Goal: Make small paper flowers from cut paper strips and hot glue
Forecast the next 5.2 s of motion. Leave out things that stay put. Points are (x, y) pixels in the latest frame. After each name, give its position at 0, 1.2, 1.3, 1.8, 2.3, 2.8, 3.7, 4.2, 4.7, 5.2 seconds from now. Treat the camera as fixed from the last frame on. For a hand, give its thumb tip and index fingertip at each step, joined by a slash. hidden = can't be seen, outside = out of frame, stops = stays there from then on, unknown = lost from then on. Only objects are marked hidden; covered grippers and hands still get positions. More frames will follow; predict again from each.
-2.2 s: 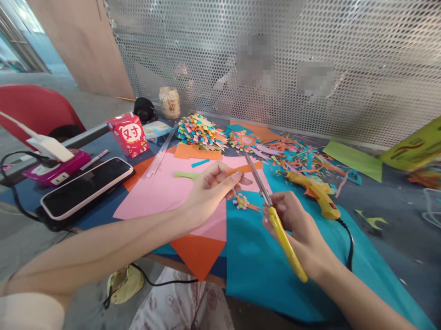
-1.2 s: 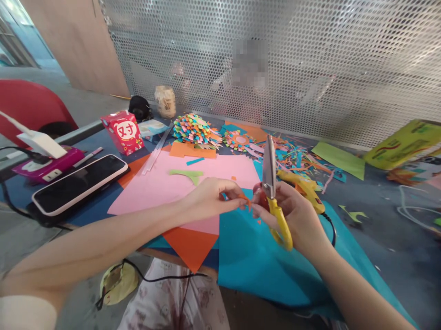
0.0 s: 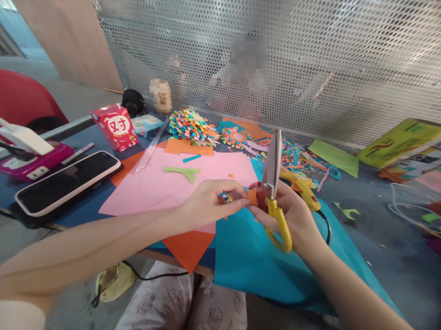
scissors with yellow and red handles: (271, 194) (264, 205) (263, 206) (266, 206) (264, 205) (265, 205) (266, 199) (264, 206) stops
small orange paper strip: (252, 197) (236, 163) (236, 163) (236, 164) (234, 164) (237, 168) (232, 163) (233, 166) (231, 163) (230, 162)
left hand: (249, 200)/(247, 204) (232, 168)/(233, 169) (233, 169)/(233, 169) (233, 169)/(232, 170) (236, 168)/(230, 170) (239, 171)/(231, 174) (237, 165)/(228, 170) (238, 169)/(231, 169) (236, 166)/(227, 172) (235, 166)/(224, 176)
right hand: (242, 208)/(260, 196) (249, 210)/(255, 206) (247, 210)/(253, 205) (250, 213)/(253, 206) (251, 214)/(259, 214) (249, 213)/(262, 214) (248, 209)/(263, 210) (249, 209)/(256, 209) (250, 209)/(256, 211) (249, 213)/(254, 212)

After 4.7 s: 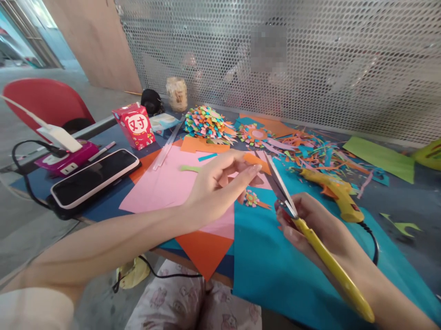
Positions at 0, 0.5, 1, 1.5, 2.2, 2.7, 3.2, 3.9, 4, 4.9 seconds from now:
scissors with yellow and red handles: (294, 215) (295, 217) (295, 217) (294, 216) (293, 216) (299, 219) (300, 220) (301, 221) (303, 221) (299, 230)
small orange paper strip: (257, 163) (257, 162) (256, 163) (256, 163) (254, 163) (261, 162) (260, 168) (265, 168) (269, 165) (266, 168)
left hand: (264, 167)/(252, 174) (263, 167)/(249, 178) (260, 167)/(251, 174) (261, 167)/(250, 177) (262, 167)/(253, 175) (267, 161)/(259, 175) (262, 165)/(256, 183) (260, 174)/(253, 169) (265, 177)/(256, 154) (270, 185)/(278, 157)
right hand: (280, 218)/(284, 220) (276, 222)/(281, 220) (279, 225)/(283, 220) (279, 224)/(283, 223) (271, 228)/(285, 225) (278, 227)/(284, 218) unknown

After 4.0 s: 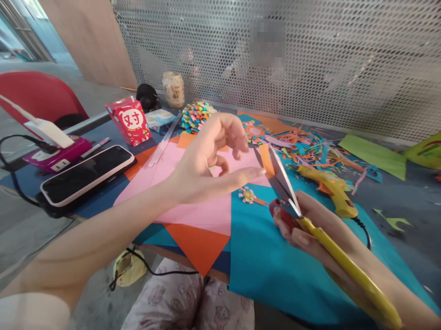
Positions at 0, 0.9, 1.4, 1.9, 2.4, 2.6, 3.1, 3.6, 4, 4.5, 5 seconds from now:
scissors with yellow and red handles: (299, 216) (295, 226) (298, 227) (295, 226) (332, 192) (333, 195) (338, 194) (323, 191) (292, 187) (285, 186) (278, 189)
small orange paper strip: (266, 160) (263, 163) (262, 162) (258, 158) (276, 198) (281, 208) (276, 203) (264, 181) (253, 179) (247, 182) (244, 174)
yellow hot glue gun: (330, 187) (330, 187) (330, 187) (330, 187) (330, 187) (330, 187) (330, 187) (330, 187) (330, 187) (330, 187) (360, 184)
left hand: (262, 172)/(253, 148) (267, 180)/(275, 151) (268, 180)/(276, 151) (267, 176)/(270, 141) (278, 209)/(293, 166) (277, 218)/(295, 178) (274, 212)/(285, 172) (267, 184)/(260, 173) (251, 175)/(253, 175) (246, 180)/(250, 178) (249, 176)/(246, 172)
right hand: (280, 228)/(284, 220) (279, 240)/(278, 232) (282, 240)/(284, 234) (279, 242)/(279, 232) (277, 214)/(289, 195) (281, 214)/(293, 197) (285, 210)/(305, 197) (278, 199)/(307, 190) (273, 191)/(294, 185) (271, 193)/(294, 184) (318, 174)/(339, 176)

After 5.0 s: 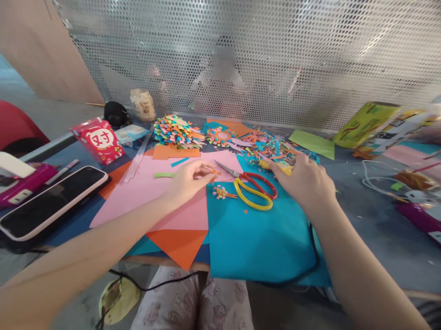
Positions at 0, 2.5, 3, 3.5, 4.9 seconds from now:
yellow hot glue gun: (284, 168) hidden hidden (281, 159) (254, 165)

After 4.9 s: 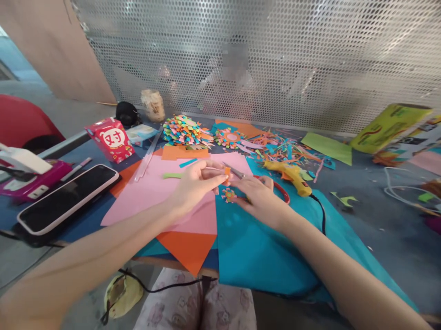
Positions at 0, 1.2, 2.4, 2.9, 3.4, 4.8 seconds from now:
small orange paper strip: (227, 171) (239, 192) (237, 195) (238, 197) stops
small multicolored paper flower: (229, 195) (251, 183) (250, 184) (249, 184) (248, 185) (248, 188)
left hand: (228, 176)/(222, 169) (240, 193)/(241, 188) (240, 193)/(241, 189) (241, 193)/(238, 185) (243, 195)/(241, 181) (239, 196)/(244, 178)
right hand: (233, 196)/(226, 184) (250, 192)/(259, 181) (250, 191)/(259, 184) (249, 193)/(258, 175) stops

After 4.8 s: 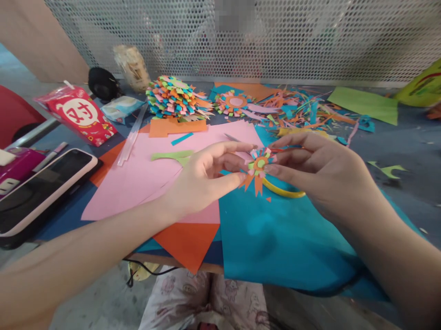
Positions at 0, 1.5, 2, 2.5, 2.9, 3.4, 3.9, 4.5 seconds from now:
small orange paper strip: (247, 181) (276, 190) (271, 190) (266, 193) (242, 185) stops
small multicolored paper flower: (260, 163) (279, 224) (278, 222) (277, 213) (255, 168) stops
left hand: (247, 176)/(254, 150) (260, 216)/(307, 231) (259, 214)/(283, 207) (260, 202)/(285, 179) (251, 174)/(242, 144) (249, 173)/(235, 143) (248, 172)/(236, 142) (248, 173)/(235, 140)

